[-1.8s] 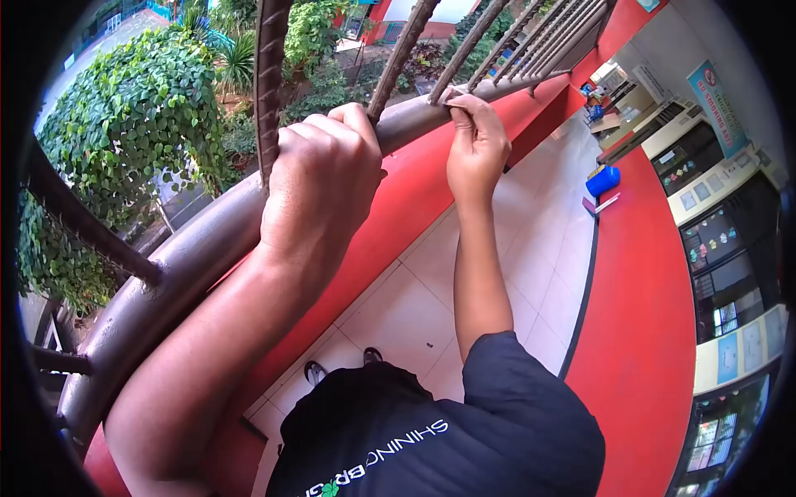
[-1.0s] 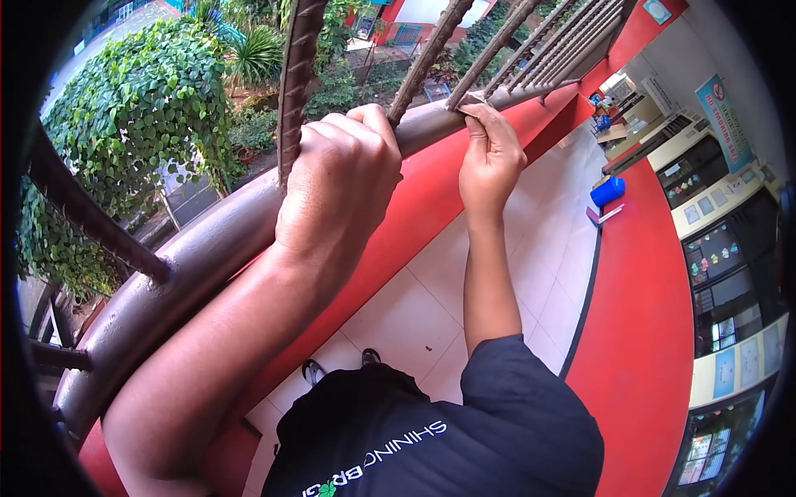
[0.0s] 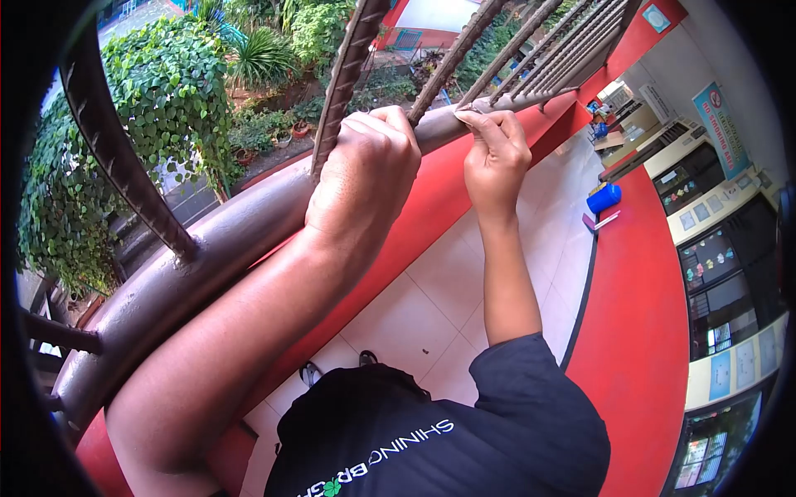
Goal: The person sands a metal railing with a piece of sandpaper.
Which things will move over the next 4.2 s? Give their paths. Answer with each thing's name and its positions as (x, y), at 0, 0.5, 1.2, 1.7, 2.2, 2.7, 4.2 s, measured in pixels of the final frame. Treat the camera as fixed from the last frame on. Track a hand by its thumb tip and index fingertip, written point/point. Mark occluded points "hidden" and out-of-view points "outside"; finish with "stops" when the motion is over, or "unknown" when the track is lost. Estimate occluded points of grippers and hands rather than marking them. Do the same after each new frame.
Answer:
piece of brown sandpaper: (468, 108) (466, 109) (480, 107) (486, 109) (487, 109) (488, 109) (475, 112)

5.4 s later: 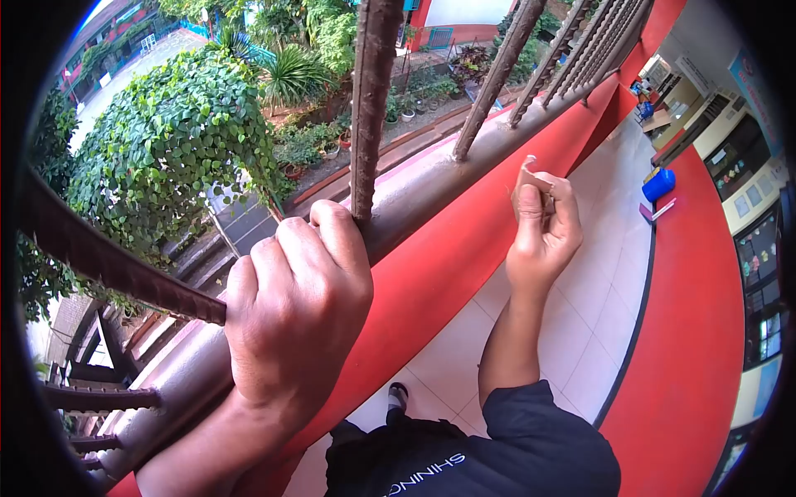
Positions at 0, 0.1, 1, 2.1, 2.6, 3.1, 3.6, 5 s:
piece of brown sandpaper: (531, 178) (486, 170) (494, 148) (480, 160) (438, 170) (438, 179) (426, 174) (365, 298)
left hand: (310, 224)/(307, 249) (311, 226)/(305, 252) (308, 230)/(307, 251) (307, 229)/(308, 249) (311, 226)/(307, 249) (311, 226)/(307, 245) (309, 227)/(309, 247) (278, 341)/(191, 281)
right hand: (526, 184)/(529, 177) (488, 186)/(490, 181) (485, 170)/(479, 153) (474, 188)/(457, 176) (451, 198)/(431, 184) (464, 225)/(425, 168) (430, 203)/(422, 161) (327, 340)/(361, 266)

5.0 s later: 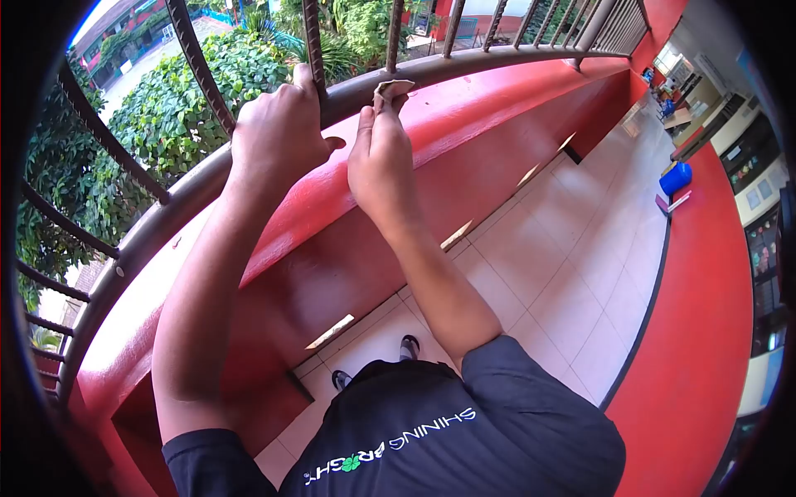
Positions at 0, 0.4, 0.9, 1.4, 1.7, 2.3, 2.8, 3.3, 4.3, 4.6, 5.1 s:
piece of brown sandpaper: (392, 91) (434, 72) (436, 65) (454, 100) (459, 108) (414, 97) (436, 92) (393, 107) (462, 83) (460, 85) (486, 79)
left hand: (334, 129)/(295, 84) (305, 105)/(302, 89) (309, 97)/(305, 88) (315, 92)/(310, 90) (312, 93)/(308, 90) (311, 95)/(306, 90) (308, 97)/(305, 91) (309, 96)/(304, 91) (315, 105)/(296, 68) (302, 93)/(298, 85) (319, 110)/(295, 69)
right hand: (369, 106)/(391, 82) (418, 70)/(408, 88) (428, 61)/(413, 77) (477, 109)/(473, 93) (471, 99)/(460, 98) (421, 70)/(420, 70) (459, 66)/(432, 62) (412, 84)/(383, 71) (467, 76)/(454, 63) (463, 74)/(457, 58) (494, 74)/(476, 57)

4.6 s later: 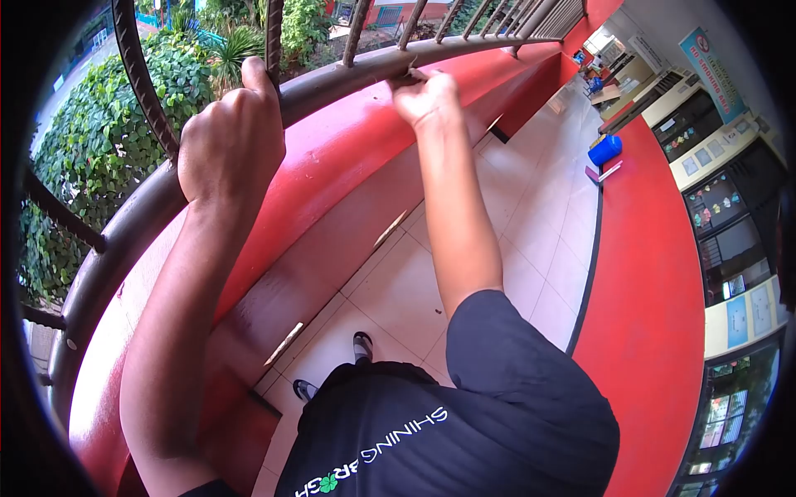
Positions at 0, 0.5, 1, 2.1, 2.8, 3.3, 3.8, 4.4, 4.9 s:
piece of brown sandpaper: (405, 78) (432, 70) (401, 78) (470, 53) (412, 77) (417, 72) (443, 80) (401, 50) (411, 65)
left hand: (248, 95)/(242, 85) (264, 114)/(237, 67) (259, 114)/(231, 74) (250, 127)/(223, 104) (260, 119)/(227, 74) (262, 116)/(228, 74) (258, 118)/(230, 72) (244, 109)/(242, 94) (243, 107)/(242, 100)
right hand: (410, 66)/(403, 50) (440, 66)/(422, 48) (414, 67)/(397, 52) (475, 37)/(466, 29) (457, 66)/(405, 49) (462, 65)/(414, 41) (449, 90)/(439, 79) (390, 80)/(385, 50) (395, 84)/(393, 62)

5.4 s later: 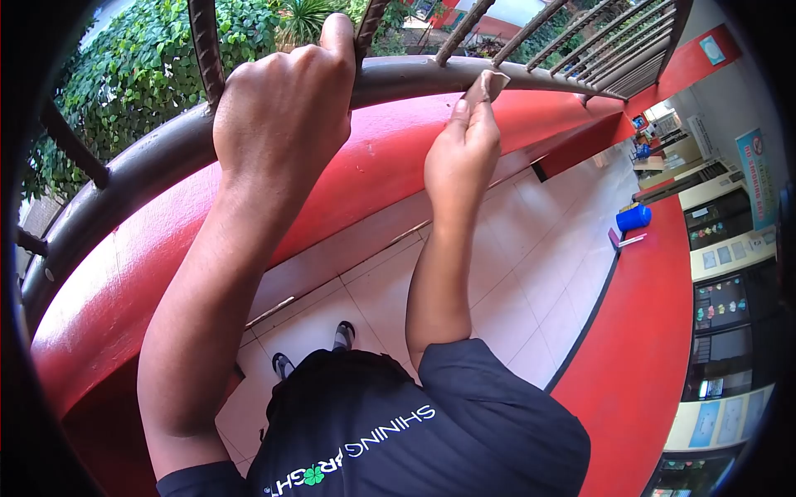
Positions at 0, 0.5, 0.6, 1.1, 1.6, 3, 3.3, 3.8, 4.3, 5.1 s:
piece of brown sandpaper: (488, 86) (477, 88) (452, 86) (475, 84) (477, 82) (513, 203) (475, 295) (463, 290) (503, 209) (469, 106)
left hand: (313, 67)/(316, 61) (325, 71)/(321, 48) (323, 74)/(318, 52) (317, 67)/(318, 63) (324, 74)/(319, 56) (339, 88)/(329, 48) (434, 252)/(407, 163) (428, 305)/(419, 294) (466, 221)/(453, 195) (312, 131)/(258, 62)
right hand: (464, 106)/(477, 80) (448, 116)/(461, 91) (426, 112)/(442, 71) (448, 102)/(462, 70) (445, 102)/(470, 65) (519, 232)/(522, 201) (494, 321)/(494, 286) (492, 309)/(491, 278) (491, 202)/(490, 182) (454, 114)/(462, 87)

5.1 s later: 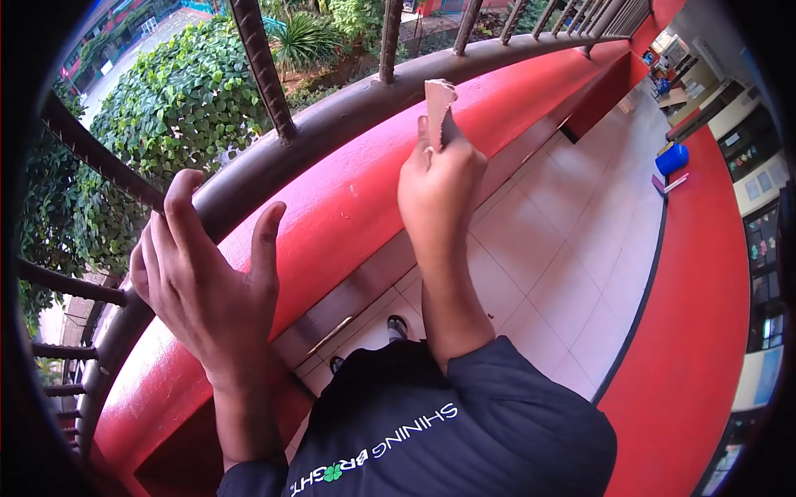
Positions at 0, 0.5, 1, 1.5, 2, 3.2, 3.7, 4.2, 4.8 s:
piece of brown sandpaper: (439, 109) (442, 99) (461, 93) (409, 103) (462, 88) (427, 128) (433, 138) (409, 145) (475, 84)
left hand: (271, 205)/(191, 169) (264, 220)/(202, 167) (271, 229)/(202, 173) (270, 222)/(203, 165) (272, 228)/(202, 171) (291, 218)/(201, 164) (310, 217)/(202, 163) (308, 212)/(200, 164) (305, 221)/(201, 165)
right hand: (425, 125)/(426, 91) (437, 106)/(437, 82) (440, 104)/(448, 88) (375, 109)/(388, 102) (437, 83)/(439, 80) (414, 106)/(407, 100) (435, 106)/(426, 94) (398, 130)/(387, 115) (447, 81)/(449, 69)

